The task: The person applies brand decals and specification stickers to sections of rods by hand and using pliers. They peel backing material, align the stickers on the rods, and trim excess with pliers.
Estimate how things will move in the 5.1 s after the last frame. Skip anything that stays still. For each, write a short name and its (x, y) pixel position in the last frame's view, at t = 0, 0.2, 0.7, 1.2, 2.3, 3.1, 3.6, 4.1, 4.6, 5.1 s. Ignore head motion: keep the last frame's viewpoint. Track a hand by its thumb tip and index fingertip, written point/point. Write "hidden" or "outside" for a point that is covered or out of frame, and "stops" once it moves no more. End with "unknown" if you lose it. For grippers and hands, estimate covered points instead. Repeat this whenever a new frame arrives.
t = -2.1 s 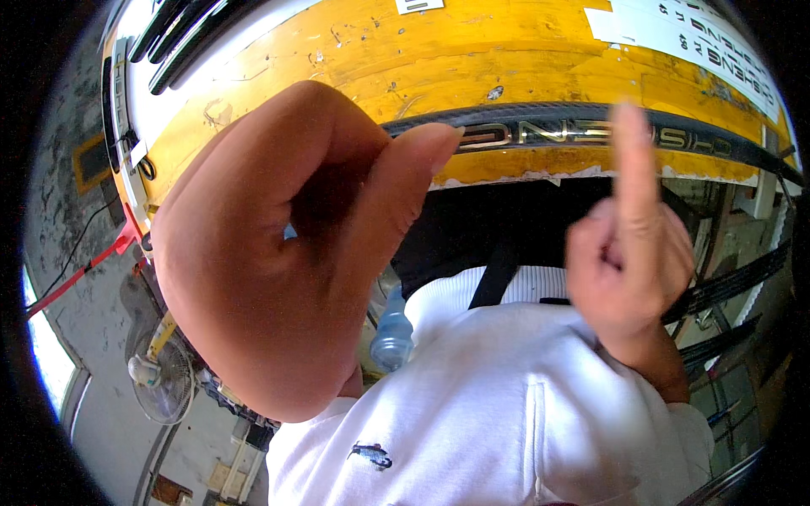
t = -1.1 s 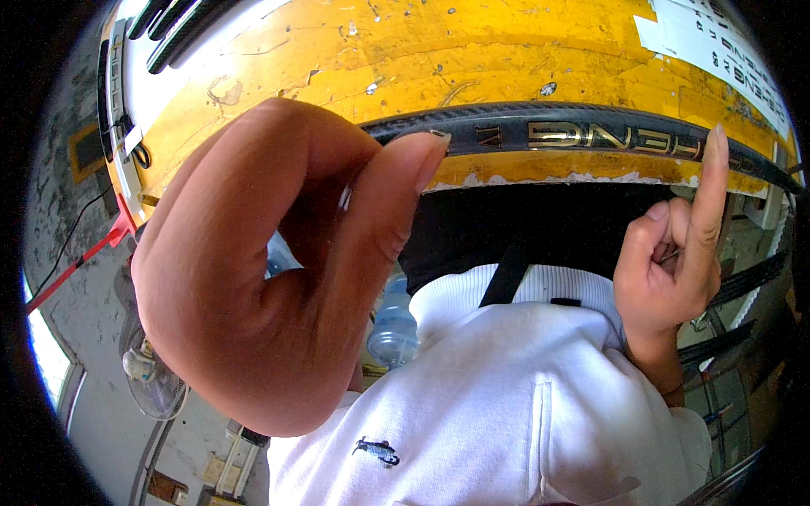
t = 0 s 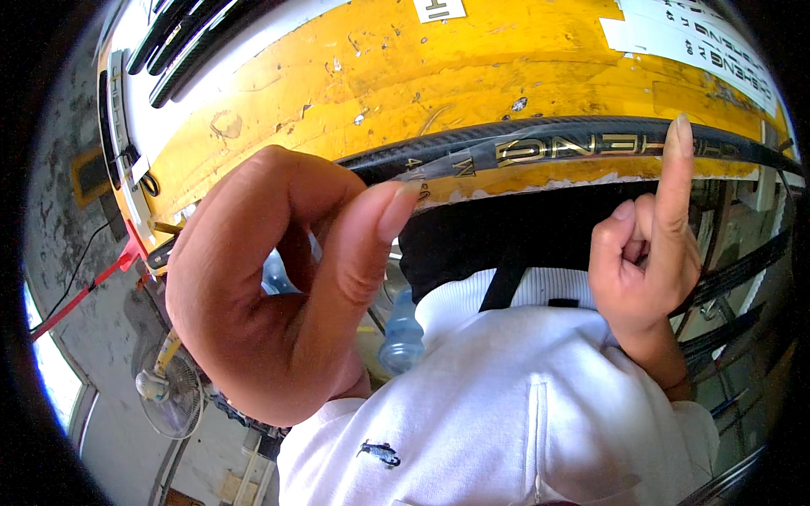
clear decal with gold lettering: (464, 167) (466, 160) (478, 178) (487, 187) (488, 191) (477, 193) (493, 192) (505, 176) (481, 182) (461, 192)
blue-handled snips: hidden hidden hidden hidden hidden outside outside outside hidden (553, 281)
left hand: (374, 191)/(346, 223) (377, 176)/(350, 206) (422, 226)/(371, 259) (443, 238)/(366, 261) (461, 285)/(359, 265) (442, 278)/(351, 267) (452, 267)/(361, 255) (448, 230)/(385, 240) (432, 242)/(369, 242) (426, 247)/(344, 243)
right hand: (635, 199)/(675, 118) (605, 199)/(632, 116) (595, 198)/(607, 119) (597, 198)/(603, 122) (594, 199)/(597, 115) (587, 206)/(577, 121) (659, 201)/(684, 130) outside unknown

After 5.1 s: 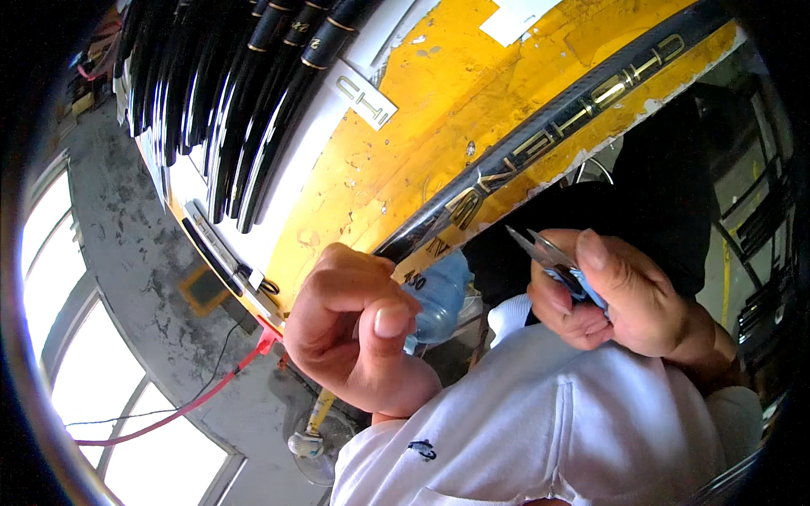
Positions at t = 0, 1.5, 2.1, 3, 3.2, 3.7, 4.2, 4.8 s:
clear decal with gold lettering: (435, 248) (426, 273) (427, 277) (334, 292) (336, 286) (323, 288) (323, 281) (339, 293)
blue-handled snips: (566, 272) (518, 261) (504, 225) (553, 254) (578, 232) (702, 135) (737, 127) (663, 21)
left hand: (393, 300)/(389, 300) (386, 329)/(375, 330) (392, 322)/(383, 327) (239, 330)/(297, 334) (247, 327)/(304, 332) (257, 320)/(300, 325) (248, 311)/(296, 318) (259, 335)/(310, 331)
right hand: (590, 224)/(571, 315) (547, 225)/(529, 310) (543, 189)/(519, 291) (534, 221)/(512, 125) (580, 204)/(530, 113) (675, 142)/(660, 18) (688, 129)/(695, 47) (584, 47)/outside

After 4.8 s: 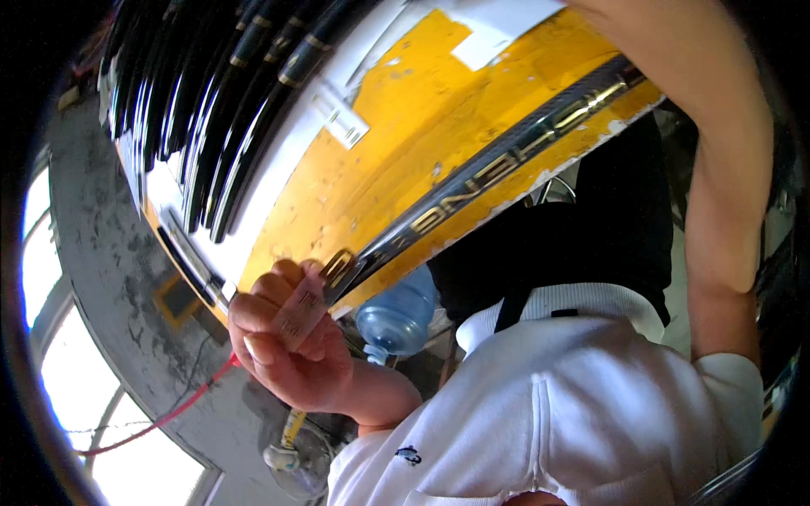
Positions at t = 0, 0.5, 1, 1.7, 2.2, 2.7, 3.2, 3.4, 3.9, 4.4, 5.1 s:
clear decal with gold lettering: (310, 300) (413, 383) (470, 327) (442, 219) (448, 207) (443, 211) (432, 220) (432, 219) (428, 223) (421, 226) (407, 228)
blue-handled snips: (640, 46) outside stops
left hand: (231, 340)/(281, 337) (373, 437)/(371, 401) (412, 355)/(398, 346) (373, 263)/(368, 279) (382, 261)/(375, 283) (381, 260)/(373, 287) (373, 261)/(371, 293) (375, 259)/(371, 292) (374, 262)/(371, 294) (369, 264)/(367, 291) (376, 260)/(369, 289)
right hand: (560, 65)/outside (443, 412)/(458, 328) (509, 350)/(523, 330) (482, 204)/(466, 198) (480, 191)/(462, 190) (476, 190)/(464, 189) (477, 200)/(454, 199) (478, 195)/(454, 199) (475, 198)/(456, 205) (545, 216)/(519, 186) (510, 246)/(428, 210)

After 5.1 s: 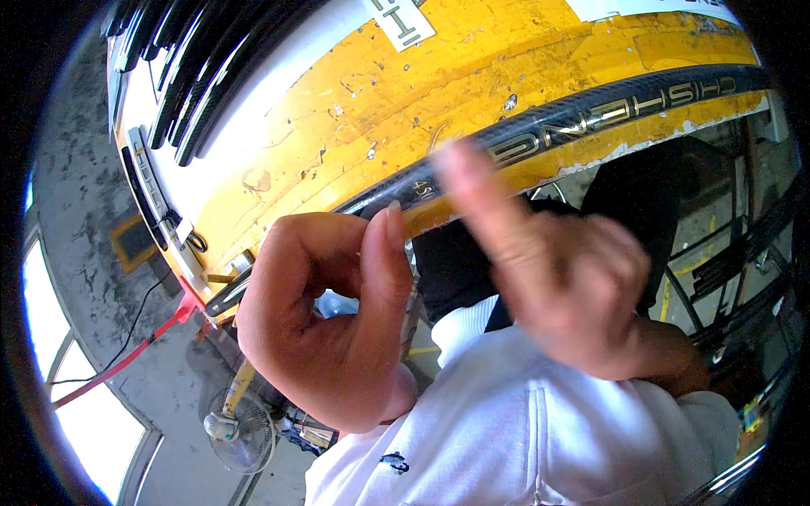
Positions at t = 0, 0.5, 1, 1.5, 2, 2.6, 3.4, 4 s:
black rod section with gold lettering: (538, 132) (538, 132) (704, 189) (723, 297) (733, 318) (727, 306) (712, 273) (709, 275)
clear decal with gold lettering: (437, 180) (441, 177) (669, 277) (671, 424) (680, 442) (673, 435) (658, 413) (625, 434)
left hand: (386, 215)/(371, 251) (401, 237)/(311, 209) (583, 368)/(575, 342) (573, 403)/(569, 388) (581, 427)/(554, 408) (569, 411)/(557, 395) (559, 398)/(551, 385) (560, 396)/(545, 385)
right hand: (538, 229)/(469, 162) (670, 107)/(654, 44) (627, 386)/(634, 368) unknown

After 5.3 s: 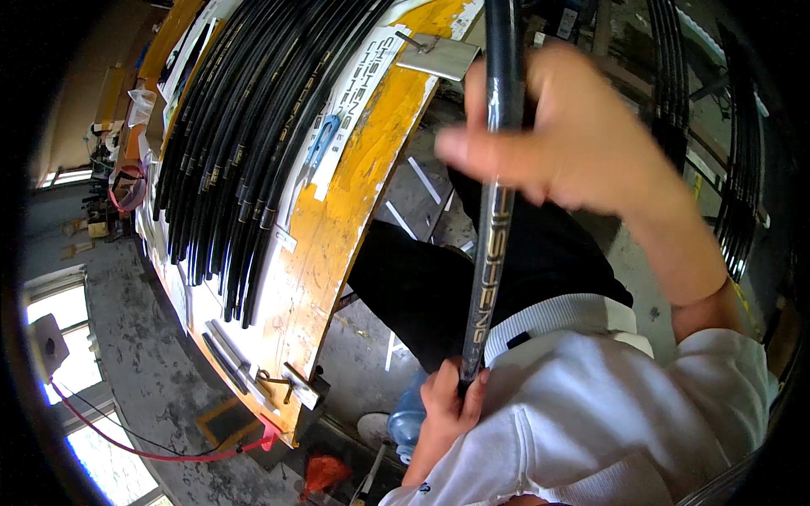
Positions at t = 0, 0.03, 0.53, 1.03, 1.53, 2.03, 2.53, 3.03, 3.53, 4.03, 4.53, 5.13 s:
black rod section with gold lettering: (499, 202) (503, 202) (518, 193) (557, 165) (671, 123) (659, 94) hidden hidden hidden hidden hidden hidden
black rod section with gold lettering: hidden hidden hidden hidden (335, 85) (335, 85) (335, 85) (344, 123) (349, 199) (354, 245) (354, 231) (346, 238)
left hand: (487, 369)/(471, 375) (488, 371)/(471, 377) (490, 352)/(479, 358) (513, 322)/(496, 311) (528, 280)/(520, 245) (519, 281)/(511, 258) (341, 235)/(332, 225) (278, 229)/(267, 222) (282, 330)/(265, 316) (315, 338)/(294, 328) (285, 260)/(268, 256) (284, 252)/(279, 250)
right hand: (442, 160)/(487, 155) (443, 121)/(489, 121) (466, 268)/(503, 240) (523, 127)/(560, 139) (662, 129)/(677, 125) (652, 114)/(669, 104) (634, 43)/(631, 37) (392, 10)/(367, 11) (400, 59)/(366, 50) (396, 123)/(368, 122) (333, 123)/(320, 124) (364, 87)/(350, 87)

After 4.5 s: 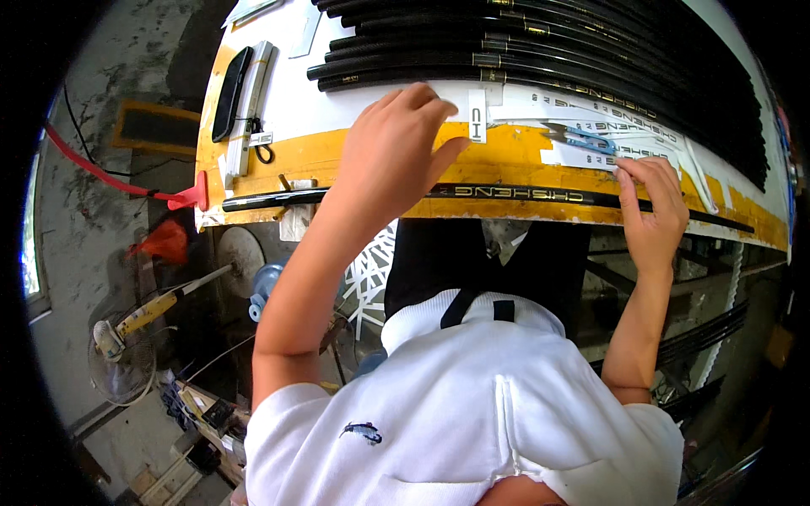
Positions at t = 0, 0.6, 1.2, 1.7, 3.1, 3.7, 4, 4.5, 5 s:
black rod section with gold lettering: (513, 192) (504, 188) (470, 194) (523, 193) stops
small white CH label scrap: (477, 116) (457, 101) (253, 143) (260, 138) stops
CHISHENG decal strip on white backing: hidden hidden hidden (565, 121) (517, 57) (479, 195) (487, 215) (470, 246) (457, 258)
left hand: (462, 141)/(447, 110) (441, 114)/(437, 104) (241, 146)/(230, 144) (314, 165)/(311, 164) (546, 259)/(541, 203) (502, 161)/(544, 107) (576, 189)/(582, 117) (585, 215)/(577, 131) (575, 247)/(582, 183)
right hand: (625, 171)/(626, 162) (650, 186)/(651, 176) (642, 175)/(638, 166) (619, 159)/(624, 152) (613, 116)/(604, 113) (620, 173)/(607, 158) (602, 198)/(613, 151) (605, 213)/(611, 165) (607, 225)/(624, 208)

